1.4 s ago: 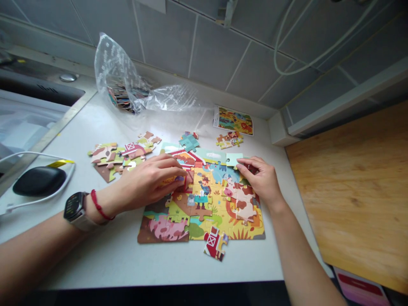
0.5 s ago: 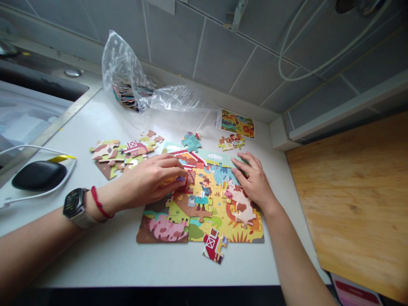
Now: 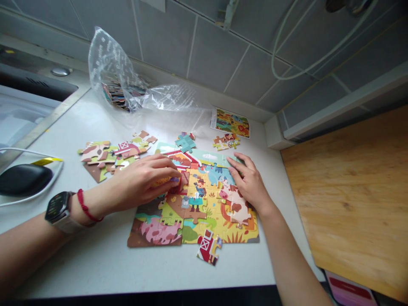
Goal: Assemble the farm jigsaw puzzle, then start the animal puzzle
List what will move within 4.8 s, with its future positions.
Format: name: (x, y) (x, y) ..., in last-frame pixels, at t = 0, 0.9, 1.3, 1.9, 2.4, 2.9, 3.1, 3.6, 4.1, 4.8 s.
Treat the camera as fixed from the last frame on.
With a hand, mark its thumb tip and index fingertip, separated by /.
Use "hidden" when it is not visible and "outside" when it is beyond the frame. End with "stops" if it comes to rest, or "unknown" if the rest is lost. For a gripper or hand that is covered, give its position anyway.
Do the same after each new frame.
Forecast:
left hand: (177, 183)/(181, 183) (178, 183)/(182, 182) (178, 183)/(181, 183) (176, 182)/(181, 182) (176, 181)/(181, 183) (175, 180)/(180, 184) (175, 180)/(180, 184) (176, 180)/(180, 184) (176, 178)/(179, 176) (148, 151)/(162, 148)
right hand: (231, 167)/(226, 157) (243, 167)/(232, 160) (242, 170)/(232, 161) (242, 169)/(232, 163) (241, 167)/(232, 162) (239, 168)/(233, 162) (238, 167)/(233, 163) (234, 166)/(231, 158) stops

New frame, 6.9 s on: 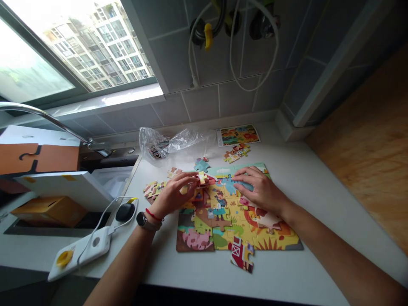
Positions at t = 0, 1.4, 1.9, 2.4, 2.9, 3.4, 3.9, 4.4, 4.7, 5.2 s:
red barn roof puzzle piece: (201, 178) (211, 185) (211, 183) stops
yellow-green puzzle piece: hidden (166, 189) (166, 189) (166, 189) (166, 186) (167, 184) (190, 175) (207, 191) (211, 199) (212, 202)
left hand: (195, 186)/(199, 183) (204, 195)/(208, 189) (204, 195)/(208, 189) (203, 195)/(206, 187) (171, 182)/(171, 170) (165, 187)/(169, 176) (181, 177)/(185, 171) (198, 186)/(202, 183) (203, 197)/(207, 192) (204, 200)/(208, 188)
right hand: (236, 184)/(232, 181) (228, 188)/(220, 189) (226, 186)/(219, 187) (225, 191)/(218, 187) (225, 193)/(219, 188) (225, 194)/(220, 187) (224, 196)/(219, 189) (224, 202)/(213, 200) (223, 210)/(215, 213) (219, 211)/(212, 212)

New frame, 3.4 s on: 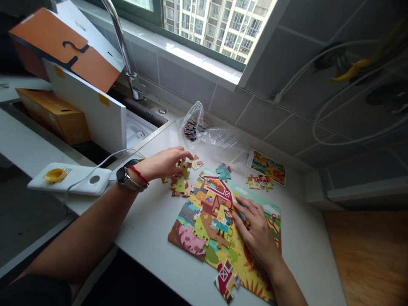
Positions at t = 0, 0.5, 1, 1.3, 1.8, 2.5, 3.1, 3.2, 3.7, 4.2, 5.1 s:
yellow-green puzzle piece: (184, 167) (217, 177) (226, 203) (227, 214) (226, 217) (275, 225) (273, 224) stops
left hand: (184, 170)/(192, 162) (212, 176)/(216, 171) (226, 196)/(224, 193) (225, 209)/(228, 206) (225, 212)/(231, 202) (221, 208)/(227, 208) (220, 208)/(223, 208) stops
right hand: (236, 215)/(232, 204) (235, 216)/(231, 205) (239, 226)/(231, 217) (238, 234)/(231, 232) (234, 233)/(226, 228) (280, 217)/(282, 218) (275, 217)/(281, 221) (275, 218)/(280, 221) (275, 218)/(279, 222) (276, 219)/(267, 214) (274, 217)/(268, 215)

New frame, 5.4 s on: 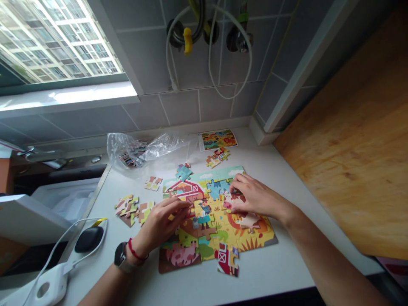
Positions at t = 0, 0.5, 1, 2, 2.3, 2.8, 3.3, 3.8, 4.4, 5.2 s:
farmer's face puzzle piece: (221, 154) (221, 154) (221, 154) (221, 154) (221, 154) (221, 154) (226, 154) (202, 205) (196, 204) (195, 204)
left hand: (185, 208)/(190, 208) (185, 208)/(190, 207) (195, 218)/(197, 210) (200, 237)/(197, 220) (200, 234)/(194, 222) (173, 204)/(185, 204) (173, 208)/(185, 205) (177, 206)/(185, 205) (190, 211)/(191, 209) (188, 208)/(191, 208)
right hand: (232, 209)/(231, 196) (227, 207)/(226, 201) (222, 208)/(220, 201) (220, 189)/(218, 190) (227, 174)/(226, 175) (225, 158)/(215, 151) (225, 158)/(220, 151) (213, 203)/(206, 202) (211, 212)/(203, 210) (210, 211)/(202, 210)

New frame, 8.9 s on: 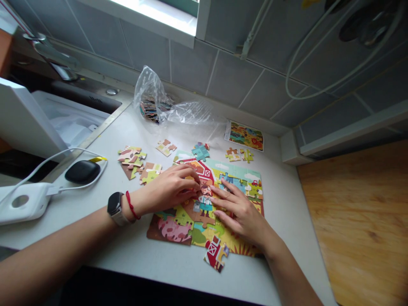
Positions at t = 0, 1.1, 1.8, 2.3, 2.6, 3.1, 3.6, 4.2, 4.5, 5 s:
left hand: (198, 193)/(201, 192) (198, 194)/(202, 193) (197, 204)/(207, 198) (196, 207)/(202, 203) (196, 208)/(205, 204) (199, 203)/(202, 203) (189, 166)/(189, 169) (146, 186)/(151, 172) (151, 186)/(149, 166) (149, 190)/(153, 169)
right hand: (218, 211)/(208, 201) (218, 206)/(208, 201) (219, 203)/(211, 198) (220, 203)/(213, 198) (219, 204)/(214, 199) (214, 207)/(211, 197) (248, 186)/(239, 186) (254, 185)/(244, 186) (267, 181)/(253, 177) (295, 174)/(279, 174)

